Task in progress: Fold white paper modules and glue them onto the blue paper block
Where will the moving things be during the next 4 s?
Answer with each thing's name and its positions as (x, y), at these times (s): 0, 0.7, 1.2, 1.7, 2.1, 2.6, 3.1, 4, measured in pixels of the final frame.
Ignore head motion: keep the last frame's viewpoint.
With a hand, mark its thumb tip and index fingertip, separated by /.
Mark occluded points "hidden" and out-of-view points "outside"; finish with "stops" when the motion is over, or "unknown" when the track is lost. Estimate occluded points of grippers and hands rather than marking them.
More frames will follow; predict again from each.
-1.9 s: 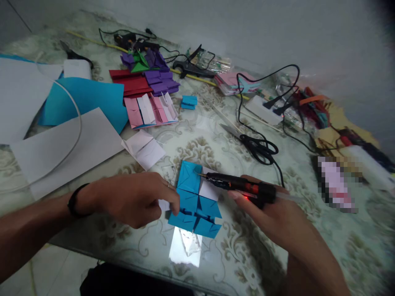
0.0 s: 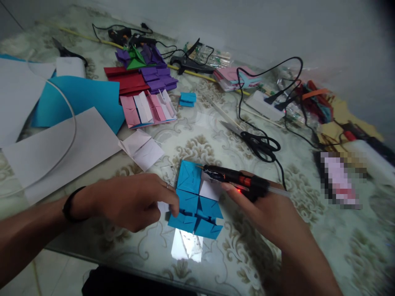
black hot glue gun: (243, 181) (228, 195) (237, 187) (243, 180) (245, 184) (248, 193) (248, 195) (265, 192)
right hand: (222, 181)/(225, 190) (212, 195)/(219, 205) (216, 187)/(222, 194) (223, 180)/(224, 187) (224, 186)/(229, 193) (230, 194)/(230, 200) (231, 199)/(230, 206) (240, 194)/(242, 200)

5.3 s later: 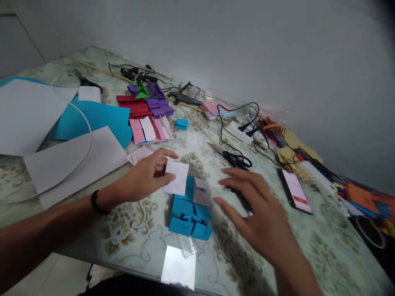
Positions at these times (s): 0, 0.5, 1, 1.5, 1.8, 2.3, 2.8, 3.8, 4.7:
folded white paper module: (176, 178) (178, 181) (178, 183) (178, 181) (178, 179) (176, 177) (169, 183) (172, 184) (177, 190)
left hand: (176, 178)/(178, 163) (175, 171)/(178, 166) (173, 172)/(180, 171) (172, 170)/(179, 170) (177, 185)/(183, 173) (173, 180)/(179, 173) (170, 185)/(188, 170) (169, 186)/(180, 181) (169, 185)/(183, 179)
right hand: (217, 194)/(220, 184) (177, 193)/(177, 177) (175, 198)/(177, 180) (182, 192)/(182, 191) (180, 194)/(179, 196) (183, 195)/(177, 196) (180, 196)/(173, 197) (181, 196)/(176, 198) (183, 204)/(181, 209)

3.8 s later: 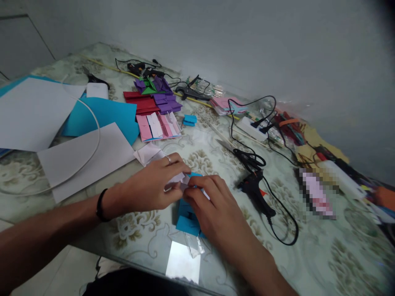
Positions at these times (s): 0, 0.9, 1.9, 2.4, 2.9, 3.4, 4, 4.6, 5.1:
folded white paper module: (179, 181) (184, 188) (189, 183) (189, 183) (196, 178) (200, 181) (196, 182) stops
left hand: (177, 183)/(188, 179) (176, 182)/(191, 176) (189, 187)/(196, 181) (188, 180)/(197, 171) (186, 170)/(191, 158) (176, 168)/(179, 172) (179, 179)/(179, 184) (186, 198)/(193, 184) (185, 201)/(193, 194)
right hand: (189, 194)/(183, 196) (192, 202)/(189, 207) (197, 191)/(196, 184) (191, 193)/(190, 181) (196, 192)/(196, 179) (198, 193)/(200, 182) (194, 194)/(195, 183) (194, 192)/(194, 185) (198, 187)/(193, 182)

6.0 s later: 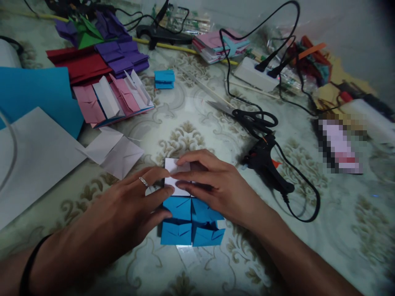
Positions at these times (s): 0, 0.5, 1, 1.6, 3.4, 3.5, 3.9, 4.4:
blue paper block: (192, 207) (192, 207) (186, 211) (193, 226) (185, 228) (185, 228) (187, 232) (192, 217)
folded white paper module: (178, 177) (178, 176) (181, 190) (190, 214) (185, 205) (184, 205) (186, 208) (198, 202)
left hand: (166, 204)/(177, 191) (166, 206)/(178, 193) (178, 192)/(177, 170) (194, 204)/(180, 207) (201, 216)/(193, 215) (201, 217)/(194, 215) (198, 217)/(191, 217) (200, 218)/(177, 225)
right hand: (181, 183)/(171, 178) (180, 184)/(171, 169) (181, 195)/(175, 161) (230, 208)/(211, 204) (269, 159)/(254, 176) (273, 156)/(252, 176) (200, 210)/(218, 223) (223, 206)/(218, 211)

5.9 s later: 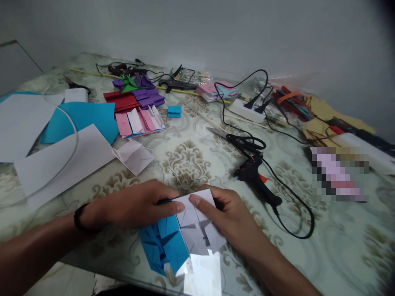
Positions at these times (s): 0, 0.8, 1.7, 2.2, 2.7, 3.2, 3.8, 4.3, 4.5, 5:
folded white paper module: (185, 211) (184, 202) (178, 207) (179, 202) (180, 202) (181, 203) (183, 195) (181, 200) (180, 201) (174, 206)
right hand: (188, 194)/(196, 210) (192, 191)/(197, 208) (184, 203)/(193, 211) (191, 202)/(198, 209) (204, 182)/(198, 196) (217, 178)/(216, 148) (225, 171)/(210, 173) (229, 180)/(226, 204) (239, 173)/(220, 181) (205, 183)/(186, 182)

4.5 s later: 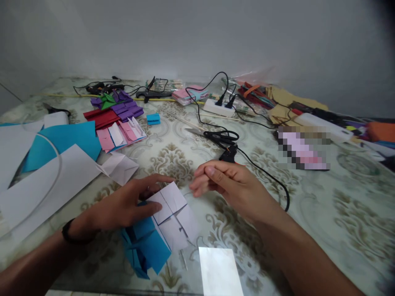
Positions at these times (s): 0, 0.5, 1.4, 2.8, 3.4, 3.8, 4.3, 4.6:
blue paper block: (158, 226) (154, 233) (154, 233) (154, 233) (154, 233) (146, 232) (162, 223) (165, 220)
folded white paper module: (165, 203) (161, 210) (161, 210) (161, 210) (161, 210) (162, 209) (171, 199) (173, 196)
left hand: (163, 205)/(174, 182) (170, 199)/(174, 183) (166, 202)/(168, 204) (144, 164)/(141, 179) (146, 164)/(144, 160) (159, 195)/(167, 188) (166, 222)/(173, 201) (162, 210)/(165, 202)
right hand: (202, 168)/(194, 178) (179, 182)/(165, 184) (171, 201)/(159, 184) (186, 179)/(175, 178) (171, 203)/(163, 192) (169, 209)/(161, 187) (185, 189)/(177, 177) (188, 186)/(179, 177)

